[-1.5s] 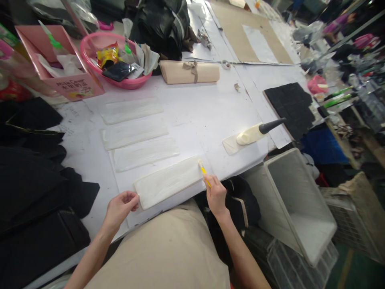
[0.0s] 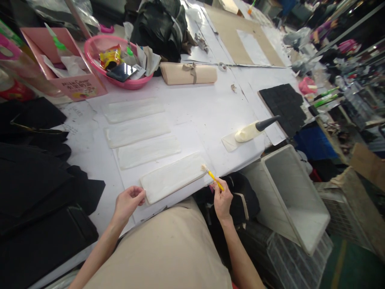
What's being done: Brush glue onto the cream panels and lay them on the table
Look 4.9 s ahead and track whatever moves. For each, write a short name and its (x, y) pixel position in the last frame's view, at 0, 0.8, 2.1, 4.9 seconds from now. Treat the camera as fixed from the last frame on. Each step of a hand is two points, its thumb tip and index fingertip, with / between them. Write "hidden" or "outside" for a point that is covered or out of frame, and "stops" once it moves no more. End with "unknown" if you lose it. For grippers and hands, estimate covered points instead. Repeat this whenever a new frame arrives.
yellow-handled glue brush: (212, 177) (197, 171) (230, 159) (250, 135)
cream panel: (173, 177) (173, 176) (170, 175) (185, 93)
right hand: (217, 184)/(214, 179) (198, 179)/(195, 174) (236, 163)/(233, 160) (250, 135)/(247, 135)

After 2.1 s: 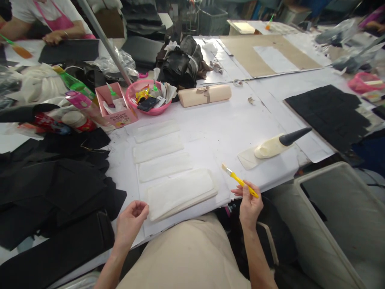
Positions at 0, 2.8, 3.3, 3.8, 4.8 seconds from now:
yellow-handled glue brush: (239, 181) (271, 151) (271, 157) (279, 161) (174, 191)
cream panel: (180, 192) (198, 114) stops
cream panel: hidden (188, 188) (188, 188) (184, 195) (182, 194)
right hand: (245, 186)/(243, 182) (271, 152)/(267, 151) (273, 160)/(269, 159) (286, 157)/(283, 160) (184, 188)/(184, 187)

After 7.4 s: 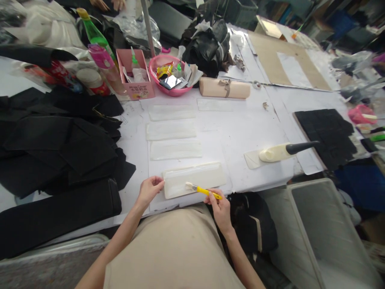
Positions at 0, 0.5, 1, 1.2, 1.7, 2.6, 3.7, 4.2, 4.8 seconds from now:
yellow-handled glue brush: (202, 190) (183, 200) (231, 193) (238, 192) (226, 190) (230, 180) (177, 183) (177, 200) (182, 185)
right hand: (211, 194)/(208, 191) (192, 204)/(190, 200) (239, 197)/(236, 194) (243, 198)/(242, 194) (229, 198)/(226, 193) (230, 188)/(228, 184) (182, 195)/(175, 193) (182, 207)/(179, 206) (193, 188)/(191, 186)

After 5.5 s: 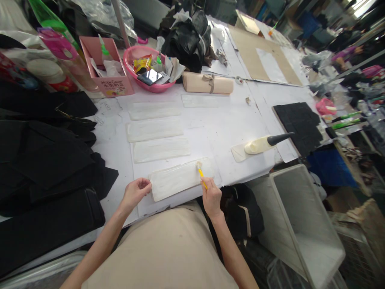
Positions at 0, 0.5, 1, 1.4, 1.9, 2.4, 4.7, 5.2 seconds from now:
yellow-handled glue brush: (202, 175) (195, 188) (192, 190) (215, 177) (242, 173) (249, 175) (259, 151) (265, 151)
cream panel: (182, 177) (182, 177) (181, 178) (180, 179) (198, 169) (225, 111) (205, 114) (205, 114)
left hand: (153, 184)/(151, 185) (153, 184)/(150, 186) (153, 184)/(150, 186) (154, 184)/(150, 186) (180, 162)/(173, 163) (219, 104)/(212, 104) unknown
right hand: (203, 182)/(199, 178) (203, 193)/(200, 190) (200, 193)/(197, 191) (217, 184)/(213, 180) (247, 177)/(243, 175) (255, 178)/(250, 178) (258, 153)/(255, 152) (270, 152)/(267, 153)

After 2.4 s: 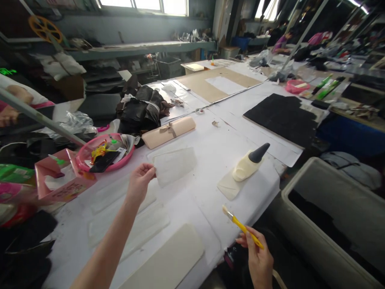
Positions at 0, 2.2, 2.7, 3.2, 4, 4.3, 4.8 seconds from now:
yellow-handled glue brush: (242, 227) (245, 177) (250, 177) (258, 188) (159, 256) (149, 276) (150, 262)
cream panel: (164, 263) (164, 263) (164, 263) (153, 286) outside stops
right hand: (248, 234)/(246, 229) (244, 182)/(242, 180) (255, 176)/(254, 176) (268, 190)/(269, 193) (168, 253)/(171, 246) (160, 268)/(163, 262) (162, 255)/(162, 251)

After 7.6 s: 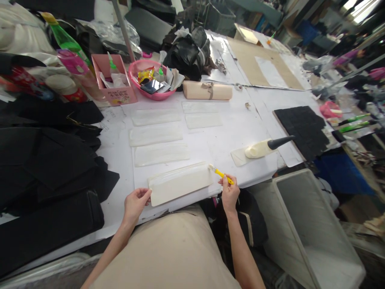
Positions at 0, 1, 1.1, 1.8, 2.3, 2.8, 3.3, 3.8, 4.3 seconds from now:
yellow-handled glue brush: (221, 174) (184, 200) (175, 200) (218, 188) (176, 205) (221, 186) (215, 179) (207, 176) (170, 196)
right hand: (225, 177)/(224, 175) (192, 200)/(190, 199) (185, 200)/(184, 199) (223, 192)/(222, 190) (182, 210)/(179, 208) (222, 192)/(221, 188) (215, 186)/(212, 182) (207, 184)/(204, 181) (178, 200)/(174, 198)

